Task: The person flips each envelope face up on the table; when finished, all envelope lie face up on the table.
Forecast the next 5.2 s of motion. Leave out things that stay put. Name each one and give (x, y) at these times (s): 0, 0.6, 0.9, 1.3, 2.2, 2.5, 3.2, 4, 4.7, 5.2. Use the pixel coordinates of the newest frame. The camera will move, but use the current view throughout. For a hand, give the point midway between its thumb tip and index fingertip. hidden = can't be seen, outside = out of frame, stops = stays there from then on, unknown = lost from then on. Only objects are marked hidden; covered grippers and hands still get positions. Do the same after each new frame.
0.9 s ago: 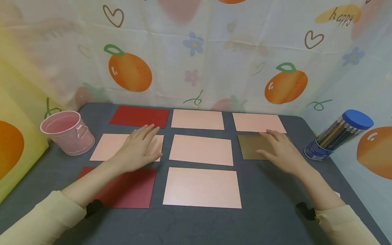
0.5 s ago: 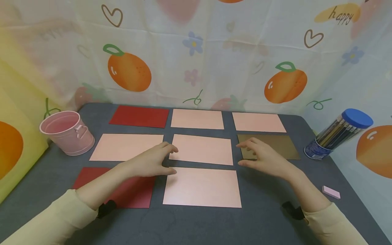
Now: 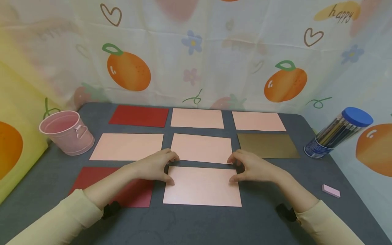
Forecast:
pink envelope: (202, 186) (202, 186) (202, 185) (202, 186) (202, 177) (203, 162) (200, 163) (202, 175) (202, 190) (203, 195)
left hand: (173, 172) (170, 174) (170, 175) (169, 175) (170, 166) (165, 152) (165, 157) (169, 168) (185, 168) (194, 156)
right hand: (225, 172) (230, 176) (230, 177) (230, 177) (232, 170) (235, 164) (231, 163) (228, 160) (217, 156) (205, 154)

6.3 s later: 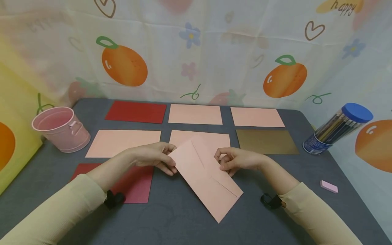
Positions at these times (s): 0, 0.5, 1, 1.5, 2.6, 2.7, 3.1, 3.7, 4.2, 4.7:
pink envelope: (205, 177) (202, 185) (198, 187) stops
left hand: (170, 159) (175, 160) (169, 170) (170, 170) (170, 170) (170, 170) (169, 170) (140, 165) (103, 163) (95, 165)
right hand: (214, 166) (204, 168) (201, 167) (202, 172) (203, 172) (203, 172) (203, 172) (193, 166) (159, 161) (143, 168)

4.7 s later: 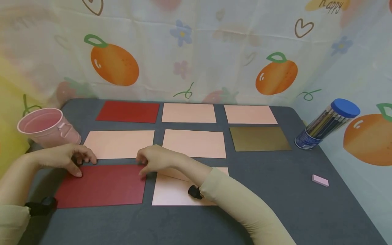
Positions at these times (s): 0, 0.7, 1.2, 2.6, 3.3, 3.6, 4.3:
red envelope: (103, 186) (103, 187) (104, 182) (111, 154) (125, 151) (125, 156) (139, 186)
left hand: (86, 167) (84, 169) (81, 165) (74, 153) (90, 152) (103, 146) (124, 145)
right hand: (136, 169) (139, 172) (139, 162) (150, 145) (159, 142) (158, 139) (147, 141)

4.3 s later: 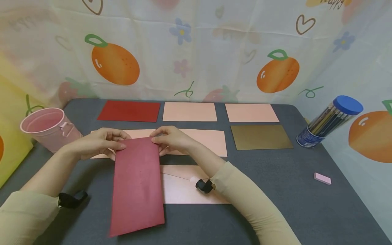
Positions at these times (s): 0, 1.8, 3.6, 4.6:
red envelope: (138, 184) (109, 182) (108, 185) (111, 186)
left hand: (125, 144) (79, 167) (82, 164) (187, 127)
right hand: (148, 140) (141, 165) (139, 165) (210, 126)

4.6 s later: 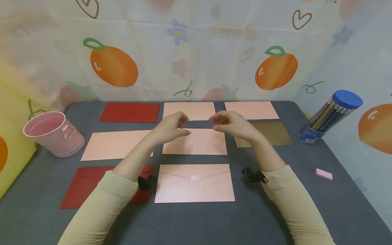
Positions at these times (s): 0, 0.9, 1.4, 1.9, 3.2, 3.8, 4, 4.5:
brown envelope: (265, 133) (265, 133) (259, 134) (259, 135) (266, 132) (260, 138) (259, 140) (257, 154)
left hand: (186, 127) (234, 134) (234, 135) (232, 136) (233, 133) (228, 129) (229, 131) (243, 148)
right hand: (208, 125) (274, 127) (277, 131) (277, 132) (285, 129) (281, 139) (279, 137) (267, 129)

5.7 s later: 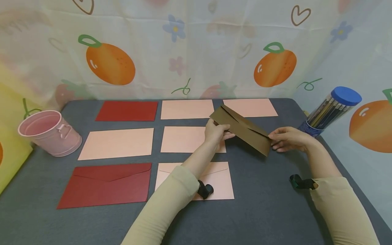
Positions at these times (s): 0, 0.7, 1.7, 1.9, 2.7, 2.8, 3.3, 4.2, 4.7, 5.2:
brown envelope: (243, 130) (258, 138) (261, 136) (261, 137) (265, 137) stops
left hand: (223, 122) (228, 132) (233, 141) (233, 139) (203, 124) (190, 125) (164, 134) (162, 140) (165, 141) (167, 146)
right hand: (264, 137) (277, 130) (279, 127) (277, 128) (253, 124) (247, 125) (224, 132) (217, 142) stops

